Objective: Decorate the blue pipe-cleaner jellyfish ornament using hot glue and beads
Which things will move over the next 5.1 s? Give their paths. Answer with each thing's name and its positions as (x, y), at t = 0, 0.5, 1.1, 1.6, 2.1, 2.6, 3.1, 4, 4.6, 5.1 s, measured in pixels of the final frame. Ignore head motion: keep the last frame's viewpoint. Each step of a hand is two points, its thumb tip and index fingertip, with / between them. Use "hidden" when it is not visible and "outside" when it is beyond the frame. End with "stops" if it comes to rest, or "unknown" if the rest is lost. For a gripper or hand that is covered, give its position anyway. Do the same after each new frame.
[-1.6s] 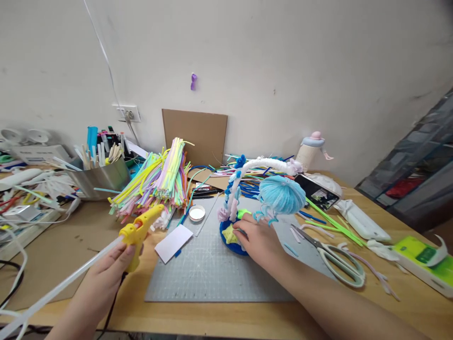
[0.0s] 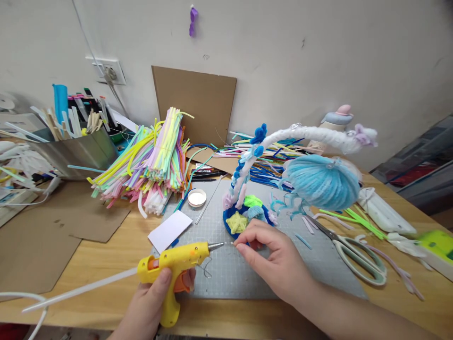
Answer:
left hand: (172, 264)/(185, 284) (172, 265)/(182, 287) (173, 264)/(186, 280) (178, 266)/(189, 283) (181, 267)/(191, 284) (180, 267)/(193, 281) (179, 267)/(191, 283) (174, 260)/(188, 266) (174, 263)/(189, 265) (175, 265)/(191, 264)
right hand: (239, 244)/(238, 250) (239, 245)/(237, 252) (239, 249)/(237, 255) (243, 248)/(238, 251) (240, 250)/(238, 254) (239, 249)/(240, 252) (239, 253)/(238, 257) (234, 218)/(233, 223) stops

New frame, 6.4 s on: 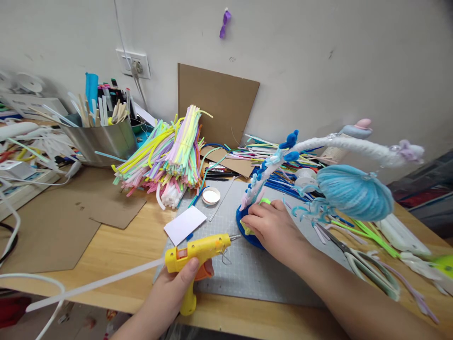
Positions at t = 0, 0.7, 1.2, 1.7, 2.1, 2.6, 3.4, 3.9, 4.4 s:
yellow hot glue gun: (194, 254) (194, 255) (204, 257) (241, 277) (340, 282) (394, 293) (346, 259) (324, 241) (311, 244)
left hand: (200, 254)/(208, 251) (199, 255)/(208, 255) (213, 260)/(216, 270) (255, 289)/(251, 298) outside/(335, 281) (277, 254)/(276, 248) (263, 220)/(256, 221) (260, 218)/(256, 220) (261, 220)/(259, 225)
right hand: (248, 221)/(246, 227) (249, 220)/(243, 224) (275, 233)/(274, 239) outside/(299, 328) outside/(324, 305) (391, 289)/(375, 283) (333, 259)/(319, 261) (314, 236)/(304, 245) (306, 235)/(294, 256)

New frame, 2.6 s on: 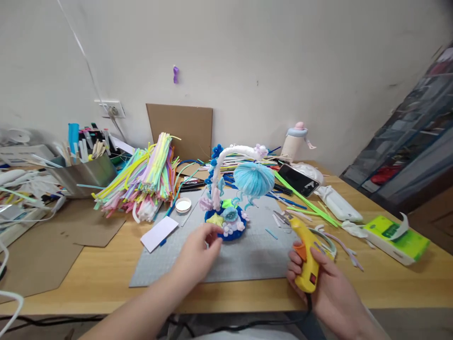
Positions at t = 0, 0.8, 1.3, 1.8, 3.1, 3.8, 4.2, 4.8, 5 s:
yellow hot glue gun: (307, 250) (277, 233) (259, 223) (253, 228) (251, 227) (252, 228) (252, 228) (257, 230) (266, 235)
left hand: (222, 239)/(225, 236) (221, 217)/(218, 219) (218, 216)/(217, 219) (218, 217)/(219, 222) (219, 217)/(220, 220) (218, 217)/(219, 221) (218, 217)/(219, 221) (217, 217)/(218, 220) (214, 218)/(216, 219)
right hand: (305, 248)/(297, 247) (266, 235)/(261, 240) (252, 220)/(248, 230) (249, 221)/(244, 240) (247, 221)/(245, 242) (246, 222)/(243, 242) (247, 221)/(243, 241) (252, 225)/(246, 244) (262, 230)/(254, 246)

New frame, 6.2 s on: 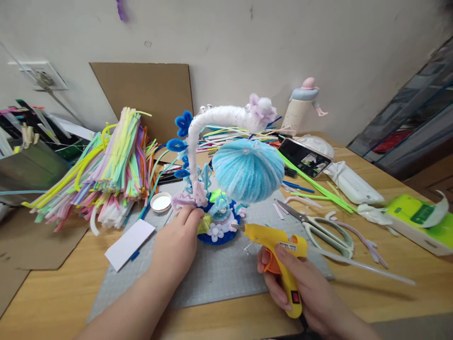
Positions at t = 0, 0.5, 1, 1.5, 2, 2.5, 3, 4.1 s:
yellow hot glue gun: (282, 248) (282, 249) (282, 249) (281, 249) (281, 250) (281, 249) (280, 249) (293, 286)
left hand: (194, 222)/(201, 217) (195, 222)/(203, 217) (196, 222)/(203, 217) (194, 224)/(204, 217) (195, 224)/(204, 217) (196, 224)/(204, 216) (193, 221)/(199, 210) (187, 252)/(197, 225)
right hand: (274, 242)/(263, 266) (275, 243)/(263, 267) (275, 244)/(262, 268) (275, 243)/(261, 268) (275, 244)/(261, 268) (275, 243)/(261, 268) (273, 245)/(261, 270) (289, 284)/(273, 281)

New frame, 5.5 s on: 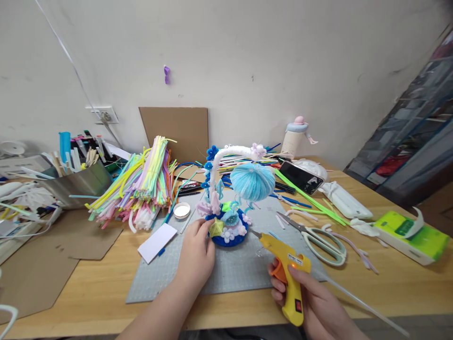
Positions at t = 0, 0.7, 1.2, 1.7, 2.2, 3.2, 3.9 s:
left hand: (207, 239)/(217, 221) (214, 228)/(216, 224) (218, 222)/(219, 224) (219, 222)/(218, 223) (218, 222)/(219, 224) (219, 229)/(224, 223) (218, 227)/(223, 220)

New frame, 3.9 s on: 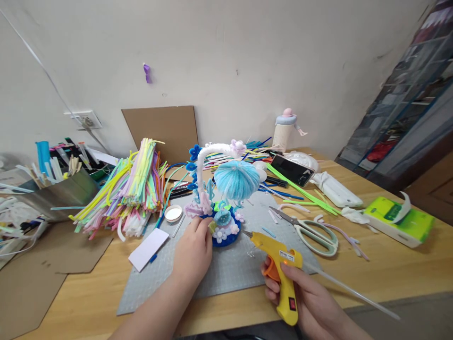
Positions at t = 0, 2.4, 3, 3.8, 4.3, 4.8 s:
yellow hot glue gun: (282, 260) (277, 262) (270, 220) (262, 230) (286, 241) (286, 255)
blue pipe-cleaner jellyfish ornament: (221, 189) (221, 189) (221, 189) (218, 200) stops
left hand: (208, 229)/(214, 222) (210, 240)/(215, 225) (193, 249)/(186, 234) unknown
right hand: (280, 261)/(268, 260) (277, 264)/(265, 264) (265, 219)/(266, 213) (254, 231)/(250, 221) (273, 249)/(272, 242) (273, 260)/(269, 260)

